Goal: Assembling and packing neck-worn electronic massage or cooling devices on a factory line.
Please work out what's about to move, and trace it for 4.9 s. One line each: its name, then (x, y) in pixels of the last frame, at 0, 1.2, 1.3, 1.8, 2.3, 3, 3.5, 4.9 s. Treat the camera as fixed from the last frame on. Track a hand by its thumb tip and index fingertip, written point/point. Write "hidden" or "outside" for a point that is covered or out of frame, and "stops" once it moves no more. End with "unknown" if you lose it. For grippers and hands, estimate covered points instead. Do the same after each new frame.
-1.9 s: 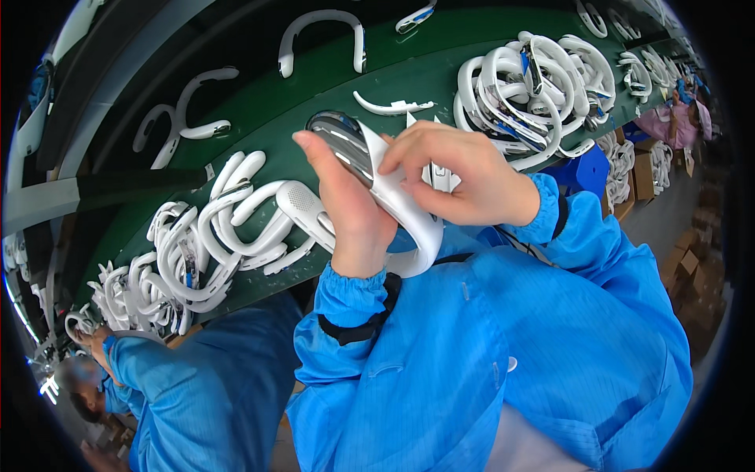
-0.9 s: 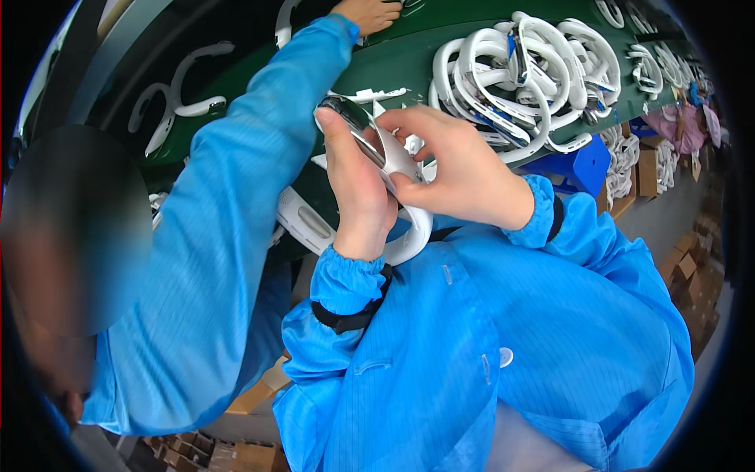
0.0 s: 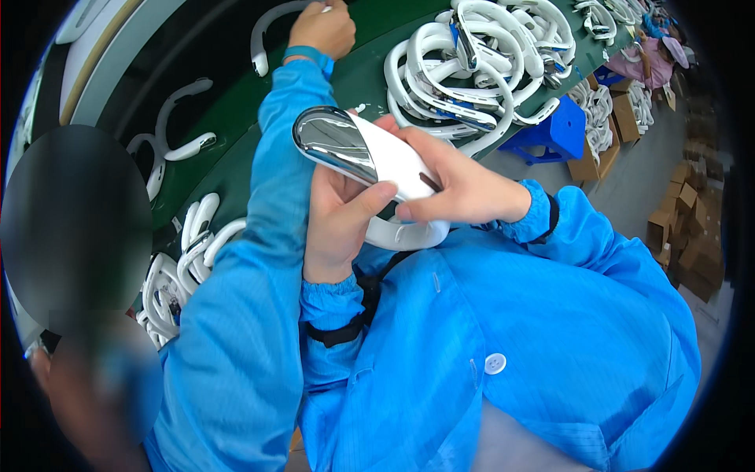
white neck device with chrome end and fitted cover: (387, 169) (370, 182) (369, 184) (357, 159) outside hidden hidden hidden
white neck device with exposed circuit board and blue battery: (163, 122) (163, 122) (163, 122) (163, 122) (163, 122) (163, 122) (163, 122) (296, 43)
left hand: (389, 179)/(363, 115) (343, 207)/(312, 141) (360, 212)/(331, 145) (373, 193)/(341, 169) (235, 183)/(221, 136) (371, 231)/(382, 209) (319, 210)/(327, 205) (271, 111)/(268, 112)
right hand: (401, 213)/(380, 151) (403, 195)/(359, 132) (404, 197)/(359, 140) (389, 161)/(353, 119) (521, 73)/outside unknown

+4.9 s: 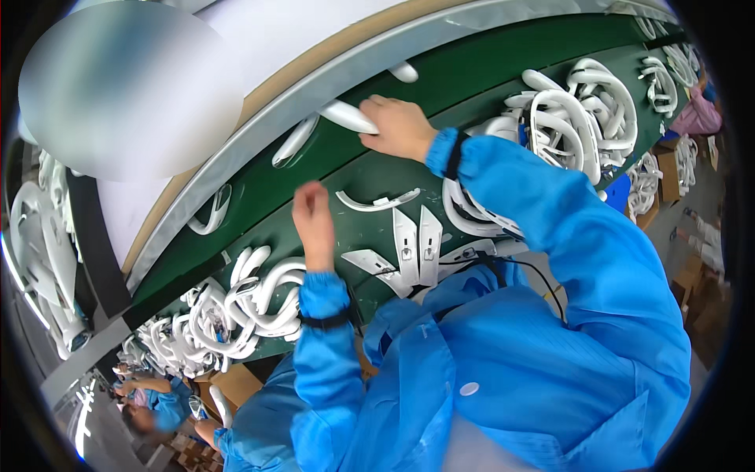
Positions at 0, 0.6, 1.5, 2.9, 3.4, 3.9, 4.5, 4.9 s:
white neck device with exposed circuit board and blue battery: (357, 118) (391, 197) (334, 317) (311, 333) (286, 347) stops
left hand: (326, 190)/(324, 186) (312, 156)/(303, 139) (290, 294)/(259, 271) (289, 347)/(341, 325) (300, 387)/(336, 320) (304, 396)/(334, 325) (301, 397)/(326, 327) (300, 396)/(325, 321)
right hand: (371, 133)/(373, 117) (479, 269)/(467, 247) (392, 310)/(388, 311) (389, 338)/(382, 332) (360, 353)/(351, 344) (363, 353)/(352, 348) (355, 353)/(347, 347) (355, 346)/(348, 339)

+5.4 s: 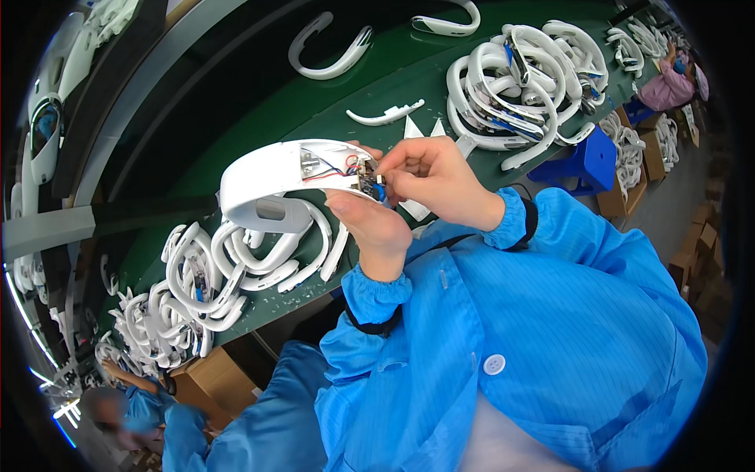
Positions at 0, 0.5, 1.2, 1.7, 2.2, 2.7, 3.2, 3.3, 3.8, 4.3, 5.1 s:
white neck device with exposed circuit board and blue battery: (295, 176) (302, 175) (325, 173) (337, 166) (344, 175) (350, 178) (349, 184) (347, 183) (356, 191) (366, 187) (336, 150)
white pointed cover panel with slot: (517, 142) (517, 142) (517, 142) (517, 142) (517, 142) (457, 159) (451, 173) (452, 172) (493, 126) (516, 88) (395, 165)
left hand: (323, 206)/(350, 142) (322, 200)/(341, 136) (371, 187)/(372, 134) (327, 183)/(369, 138) (294, 185)/(363, 147) (293, 177)/(365, 149) (302, 177)/(368, 157) (301, 177)/(367, 155) (302, 171)/(375, 156) (313, 168)/(388, 156) (365, 171)/(396, 162)
right hand: (387, 179)/(374, 174) (394, 178)/(389, 165) (417, 169)/(403, 155) (467, 156)/(464, 151) (532, 184)/(524, 180) (487, 157)/(471, 144) (473, 149)/(466, 143) (475, 148)/(468, 144) (539, 125)/(535, 116) (550, 96)/(537, 85) (425, 258)/(410, 267)

